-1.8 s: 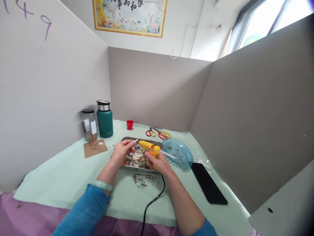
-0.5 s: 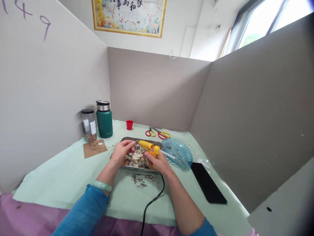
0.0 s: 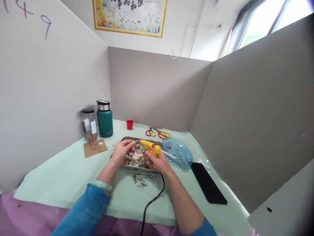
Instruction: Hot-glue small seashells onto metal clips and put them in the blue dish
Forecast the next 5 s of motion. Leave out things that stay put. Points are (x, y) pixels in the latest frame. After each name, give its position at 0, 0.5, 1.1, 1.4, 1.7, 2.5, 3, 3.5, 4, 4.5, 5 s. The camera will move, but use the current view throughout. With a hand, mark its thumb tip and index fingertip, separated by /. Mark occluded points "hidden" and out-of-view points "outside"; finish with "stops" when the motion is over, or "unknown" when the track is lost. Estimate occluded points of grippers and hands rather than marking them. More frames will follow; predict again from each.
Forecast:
yellow hot glue gun: (152, 147) (151, 148) (151, 148) (152, 147) (151, 147) (151, 148) (152, 150) (151, 160) (162, 163) stops
right hand: (146, 152)/(145, 157) (146, 152)/(145, 156) (146, 152)/(145, 156) (146, 151)/(145, 156) (146, 152)/(145, 156) (146, 152)/(145, 157) (152, 156)/(155, 153) (151, 153)/(149, 151) (138, 154)/(136, 151) (146, 138)/(146, 140) (142, 141)/(145, 140)

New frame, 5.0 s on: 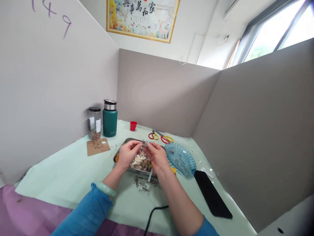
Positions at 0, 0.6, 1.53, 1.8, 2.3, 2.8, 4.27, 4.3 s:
right hand: (148, 144)/(150, 143) (147, 145)/(149, 143) (147, 146)/(150, 144) (149, 146)/(151, 143) (147, 147)/(146, 145) (149, 149)/(146, 147) (147, 152)/(147, 148) (147, 151)/(147, 148)

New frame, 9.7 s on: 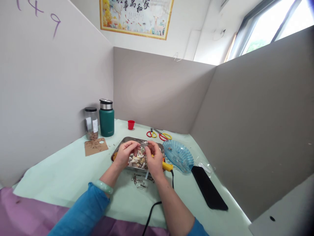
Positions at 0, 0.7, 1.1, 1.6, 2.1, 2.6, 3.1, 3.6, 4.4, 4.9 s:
left hand: (137, 144)/(140, 146) (142, 147)/(141, 144) (142, 147)/(141, 145) (142, 147)/(140, 145) (143, 148)/(141, 146) (142, 145)/(141, 146) stops

